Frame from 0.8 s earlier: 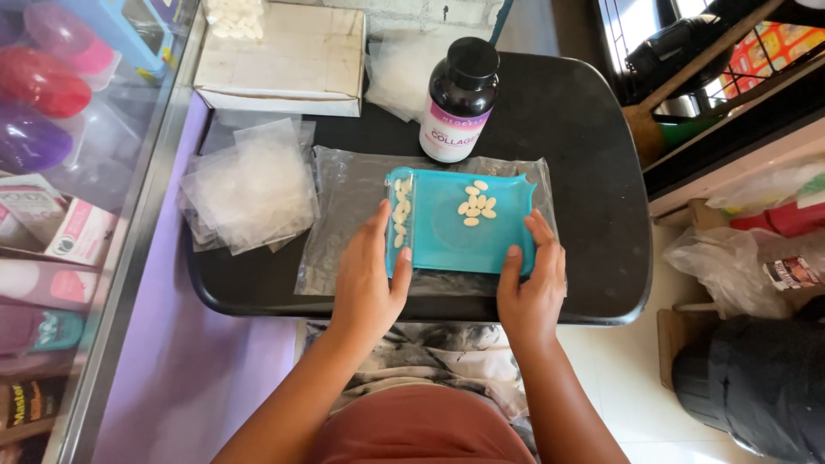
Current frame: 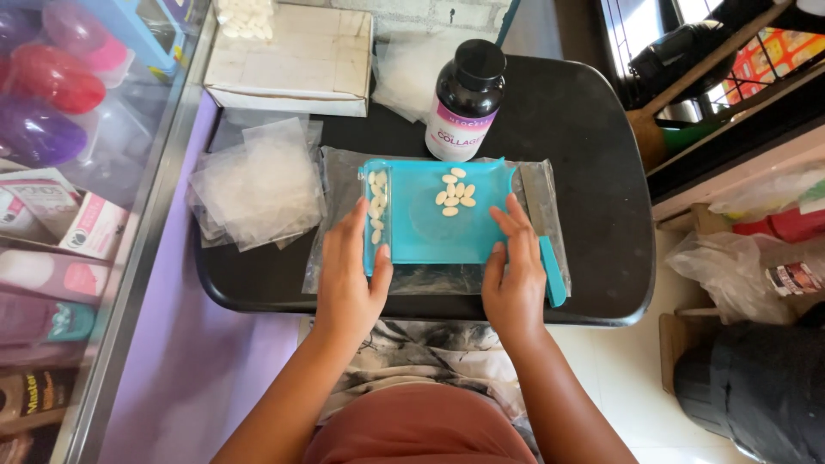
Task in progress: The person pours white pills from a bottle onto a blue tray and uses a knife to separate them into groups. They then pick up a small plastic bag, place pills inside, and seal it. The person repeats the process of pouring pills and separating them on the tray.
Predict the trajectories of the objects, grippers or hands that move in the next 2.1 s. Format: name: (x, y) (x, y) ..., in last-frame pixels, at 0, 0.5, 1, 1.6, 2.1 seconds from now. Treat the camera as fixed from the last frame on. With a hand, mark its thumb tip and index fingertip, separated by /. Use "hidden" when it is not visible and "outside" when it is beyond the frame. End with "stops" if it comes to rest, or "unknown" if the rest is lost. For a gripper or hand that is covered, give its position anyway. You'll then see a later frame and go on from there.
left hand: (384, 247)/(362, 201) (380, 246)/(360, 200) (430, 167)/(410, 93) (470, 133)/(440, 48) (467, 132)/(447, 60)
right hand: (503, 244)/(497, 215) (490, 242)/(490, 209) (506, 147)/(506, 106) (450, 64)/(498, 16) (457, 79)/(488, 53)

